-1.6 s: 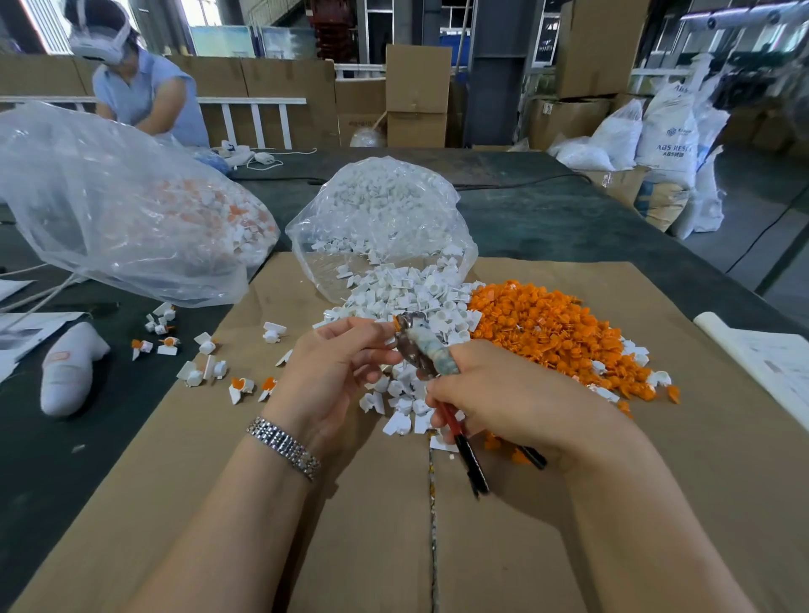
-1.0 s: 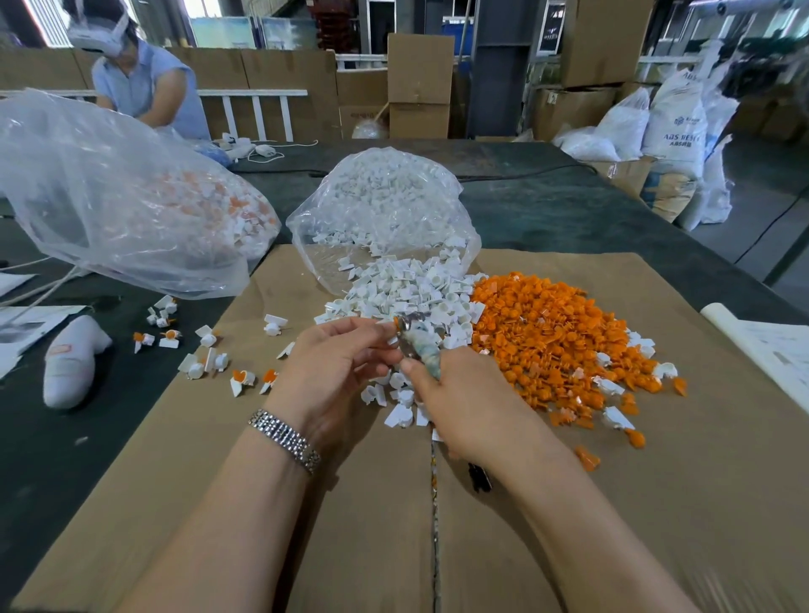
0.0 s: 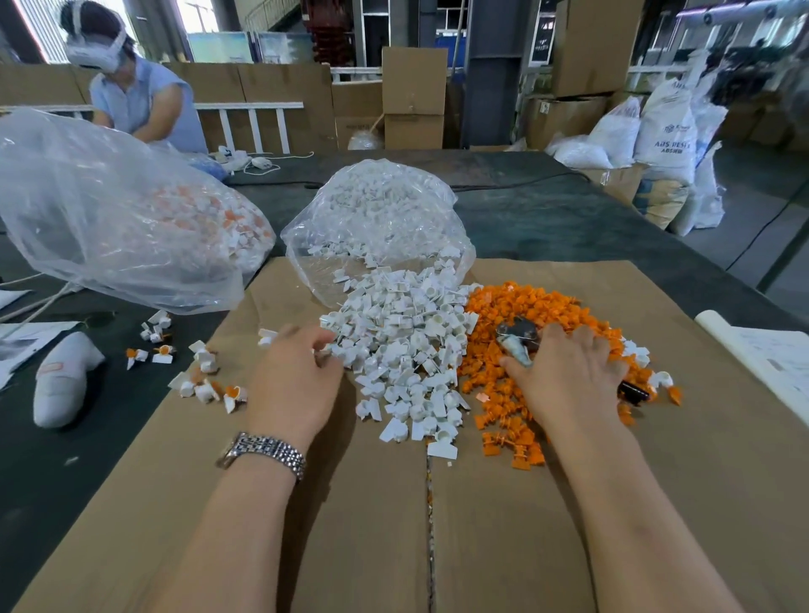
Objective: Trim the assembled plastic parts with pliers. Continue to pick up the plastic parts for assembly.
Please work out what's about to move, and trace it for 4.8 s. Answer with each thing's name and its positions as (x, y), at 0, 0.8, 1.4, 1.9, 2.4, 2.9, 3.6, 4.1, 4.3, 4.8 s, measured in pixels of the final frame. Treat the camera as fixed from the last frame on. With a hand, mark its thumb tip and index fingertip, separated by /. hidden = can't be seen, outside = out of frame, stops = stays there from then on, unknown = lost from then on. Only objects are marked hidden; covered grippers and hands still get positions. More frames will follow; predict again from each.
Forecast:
red and black handled pliers: (526, 346) (565, 365) stops
small white plastic part: (324, 351) (346, 351) (407, 344) (414, 346) (414, 334) (414, 342) (411, 342) (413, 355) stops
small orange plastic part: hidden hidden (441, 335) (418, 337) (424, 338) (424, 343) (425, 337) (421, 354) stops
left hand: (329, 350)/(334, 334) (370, 350)/(375, 344) (395, 349)/(410, 334) (408, 353)/(412, 335) (417, 355)/(412, 330) (420, 360)/(420, 328) (416, 358)/(419, 337) (414, 358)/(414, 355) (415, 359)/(413, 356) (409, 364)/(408, 362)
right hand: (502, 353)/(551, 337) (485, 338)/(474, 338) (450, 326)/(446, 320) (430, 335)/(426, 328) (431, 337)/(429, 328) (433, 343)/(427, 336) (423, 352)/(422, 332) (416, 366)/(424, 351) (418, 368)/(426, 349) (415, 370)/(414, 352)

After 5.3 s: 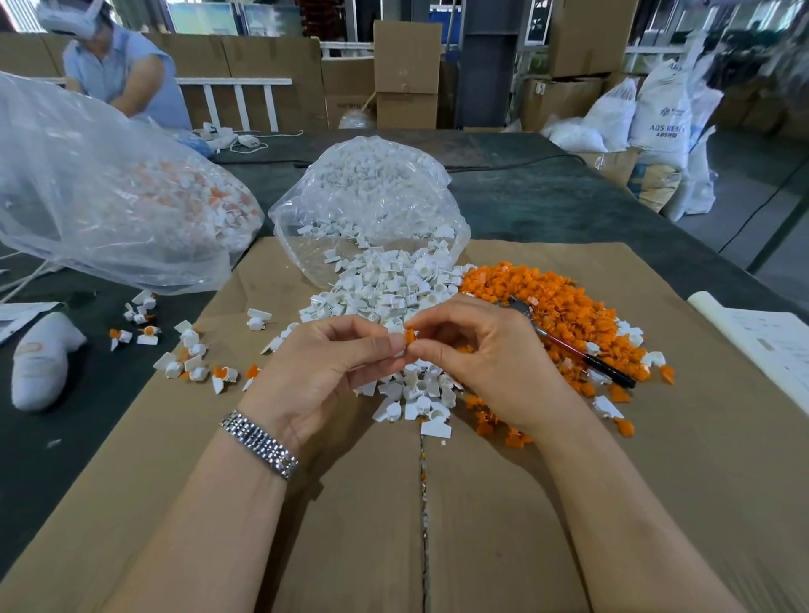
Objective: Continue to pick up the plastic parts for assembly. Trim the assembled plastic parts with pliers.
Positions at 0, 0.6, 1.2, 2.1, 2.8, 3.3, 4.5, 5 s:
red and black handled pliers: (559, 344) (515, 327) (532, 293) (419, 303) (431, 348) (416, 351) (442, 330) (499, 324)
small white plastic part: (402, 339) (384, 317) (374, 309) (389, 319) (368, 305) (362, 308) (357, 309) (367, 317)
small orange plastic part: (410, 336) (393, 315) (383, 307) (394, 317) (375, 303) (370, 306) (368, 303) (379, 312)
left hand: (401, 350)/(393, 346) (389, 326)/(380, 326) (387, 319)/(378, 319) (400, 330)/(393, 336) (373, 316)/(365, 313) (368, 313)/(370, 312) (362, 300)/(359, 307) (371, 307)/(374, 314)
right hand: (413, 347)/(408, 323) (488, 327)/(518, 304) (519, 311)/(540, 322) (396, 316)/(413, 289) (400, 346)/(413, 382) (386, 351)/(415, 384) (428, 306)/(438, 358) (480, 334)/(522, 317)

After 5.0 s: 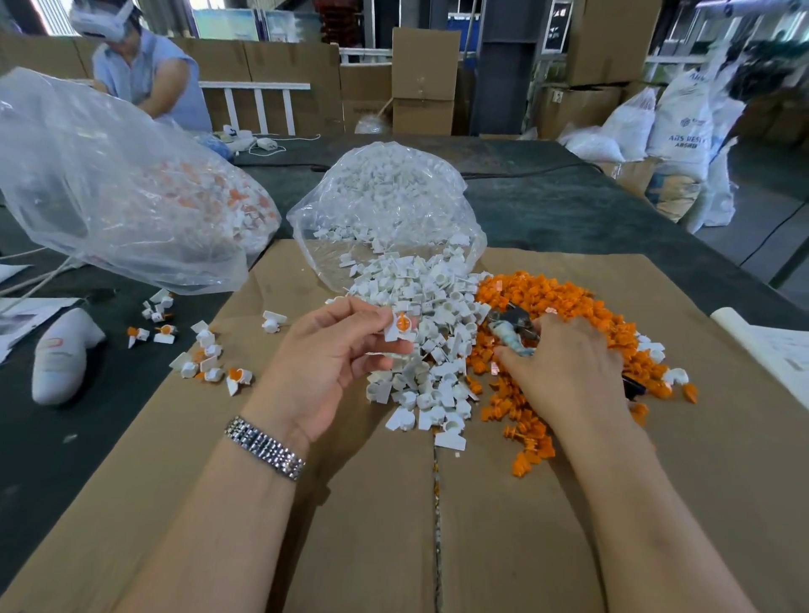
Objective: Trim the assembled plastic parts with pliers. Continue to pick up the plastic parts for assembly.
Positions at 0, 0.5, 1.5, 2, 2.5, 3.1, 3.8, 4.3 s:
red and black handled pliers: (521, 337) (531, 338) (610, 368) stops
small white plastic part: (393, 329) (286, 337) (112, 349) stops
small orange plastic part: (403, 324) (299, 337) (117, 359) stops
small white plastic part: hidden hidden (385, 334) (418, 324) (428, 324) (419, 320) (417, 330) (422, 334)
small orange plastic part: hidden hidden hidden (453, 321) (440, 317) (433, 318) (431, 333) (434, 332)
left hand: (389, 314)/(391, 321) (241, 309)/(227, 299) (372, 319)/(373, 308) (412, 335)/(419, 318) (427, 342)/(430, 316) (431, 333)/(427, 317) (420, 340)/(420, 331) (419, 341)/(425, 331)
right hand: (496, 344)/(539, 328) (492, 345)/(542, 322) (453, 372)/(464, 372) (461, 317)/(456, 315) (447, 318)/(449, 323) (432, 329)/(446, 335) (427, 346)/(424, 322) (437, 343)/(432, 319)

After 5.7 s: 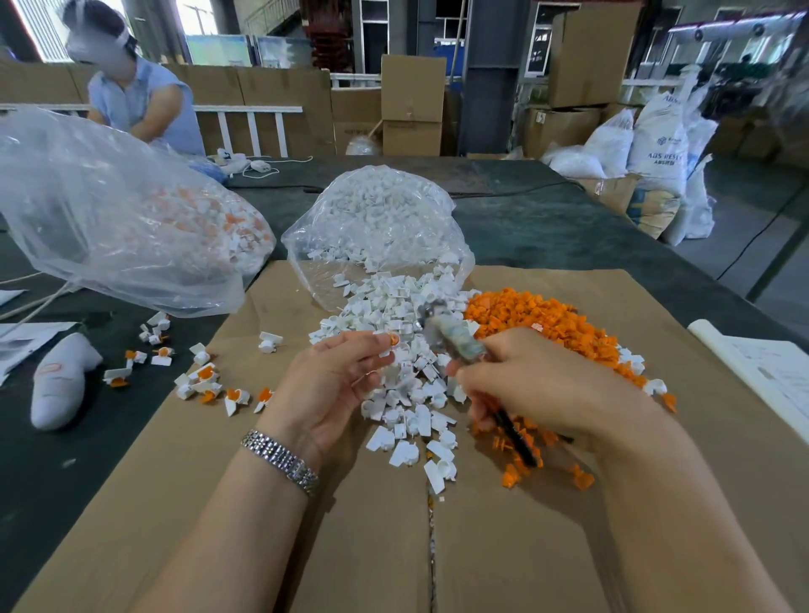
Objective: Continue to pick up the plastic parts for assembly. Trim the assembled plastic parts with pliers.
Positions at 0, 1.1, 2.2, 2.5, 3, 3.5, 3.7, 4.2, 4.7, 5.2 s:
red and black handled pliers: (470, 360) (421, 382) (534, 341) (585, 374) stops
assembled white and orange part: hidden hidden hidden hidden (378, 336) (408, 340) (405, 337) hidden hidden hidden
small orange plastic part: hidden hidden hidden hidden hidden (441, 332) (449, 330) (463, 337) (459, 336) (428, 333)
small white plastic part: hidden hidden hidden hidden hidden hidden hidden hidden (347, 369) (391, 331)
left hand: (391, 342)/(390, 340) (383, 344)/(385, 343) (269, 335)/(268, 335) (307, 329)/(306, 335) (390, 339)/(384, 316) (410, 357)/(411, 324) (405, 354)/(411, 323) (266, 341)/(266, 314) (352, 372)/(347, 365) (389, 337)/(395, 327)
right hand: (461, 373)/(462, 389) (395, 378)/(421, 417) (500, 354)/(544, 335) (472, 364)/(484, 360) (491, 354)/(485, 363) (443, 336)/(432, 321) (442, 333)/(442, 324) (463, 332)/(470, 336) (457, 333)/(463, 338) (435, 326)/(433, 324)

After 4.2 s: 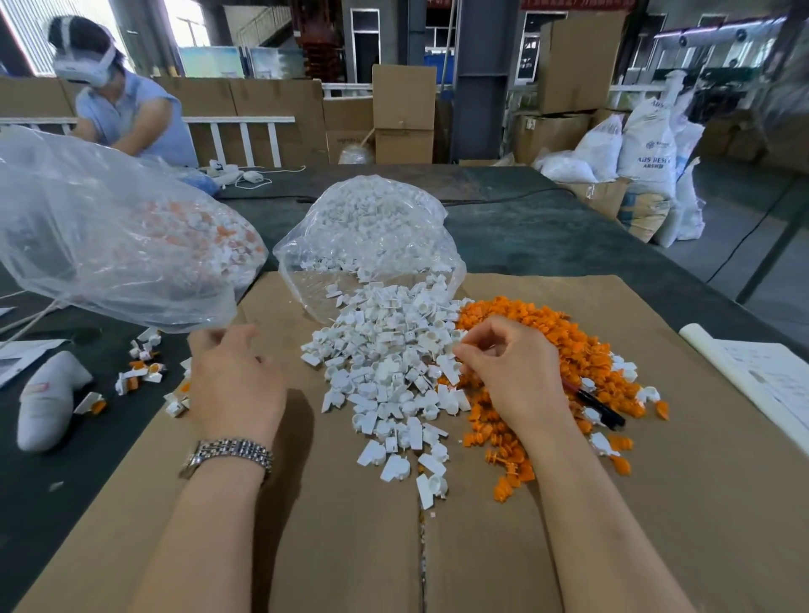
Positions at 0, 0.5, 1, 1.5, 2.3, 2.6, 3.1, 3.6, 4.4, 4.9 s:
red and black handled pliers: (576, 393) (576, 393) (576, 393) (576, 393) (576, 393) (576, 393) (576, 393) (521, 376) (434, 383) (409, 397)
small orange plastic part: (455, 348) (451, 348) (419, 345) (406, 344) (401, 345) (402, 353) (402, 358) (386, 355) (370, 340) (370, 347)
small white plastic part: hidden (339, 383) (383, 344) (396, 351) (391, 349) (394, 359) (394, 360) (377, 356) (364, 342) (364, 350)
left hand: (258, 356)/(257, 329) (344, 386)/(339, 378) (380, 351)/(387, 340) (395, 358)/(406, 342) (381, 344)/(399, 337) (386, 353)/(404, 346) (394, 368)/(388, 368) (388, 366)/(376, 366) (372, 345)/(371, 345) (369, 354)/(370, 357)
right hand: (455, 343)/(462, 347) (450, 344)/(456, 349) (426, 339)/(424, 336) (415, 339)/(417, 340) (404, 363)/(397, 319) (407, 362)/(397, 341) (403, 370)/(395, 346) (509, 376)/(553, 371) (444, 399)/(434, 409) (401, 395)/(418, 419)

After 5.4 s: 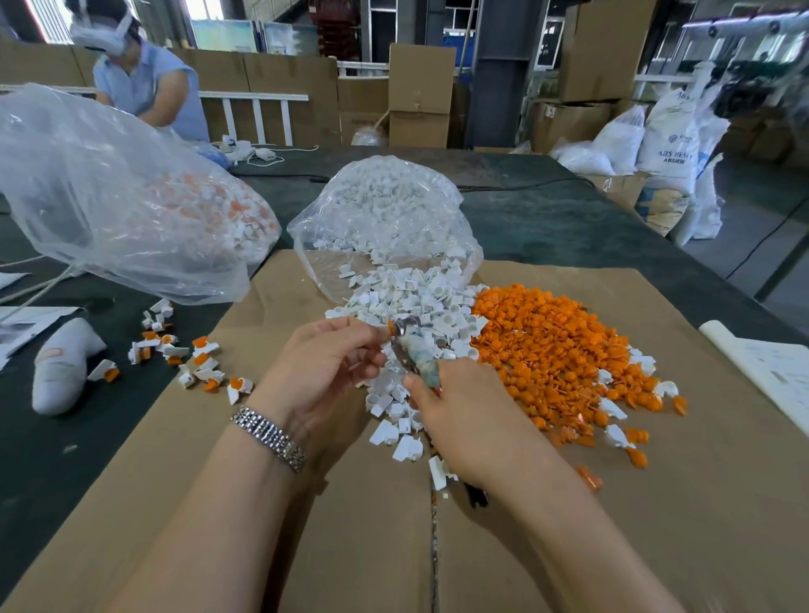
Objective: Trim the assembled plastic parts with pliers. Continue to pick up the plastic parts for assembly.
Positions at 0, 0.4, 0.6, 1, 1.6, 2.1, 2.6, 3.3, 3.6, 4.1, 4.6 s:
red and black handled pliers: (429, 373) (519, 337) (532, 354) (610, 391) stops
small orange plastic part: (391, 329) (402, 331) (413, 338) (413, 339) (404, 342) hidden hidden hidden hidden hidden hidden
small white plastic part: (384, 332) (394, 337) (406, 346) (404, 347) (400, 355) hidden hidden hidden hidden hidden hidden
small white plastic part: hidden hidden hidden hidden hidden hidden (332, 342) (391, 357) (400, 363) (428, 349) (419, 332)
small orange plastic part: hidden hidden hidden hidden hidden hidden hidden (441, 338) (430, 356) (438, 343) (437, 332)
left hand: (389, 337)/(390, 341) (390, 329)/(389, 342) (403, 333)/(400, 347) (404, 337)/(395, 346) (395, 346)/(389, 358) (275, 328)/(265, 314) (337, 340)/(335, 332) (433, 370)/(426, 309) (437, 377)/(435, 300) (429, 358)/(423, 282) (423, 348)/(433, 343)
right hand: (402, 369)/(435, 406) (485, 331)/(511, 357) (507, 362)/(545, 345) (467, 333)/(478, 320) (405, 343)/(407, 346) (511, 334)/(498, 330) (505, 372)/(488, 374) (450, 336)/(453, 322) (437, 352)/(431, 345) (444, 341)/(444, 346) (437, 338)/(440, 325)

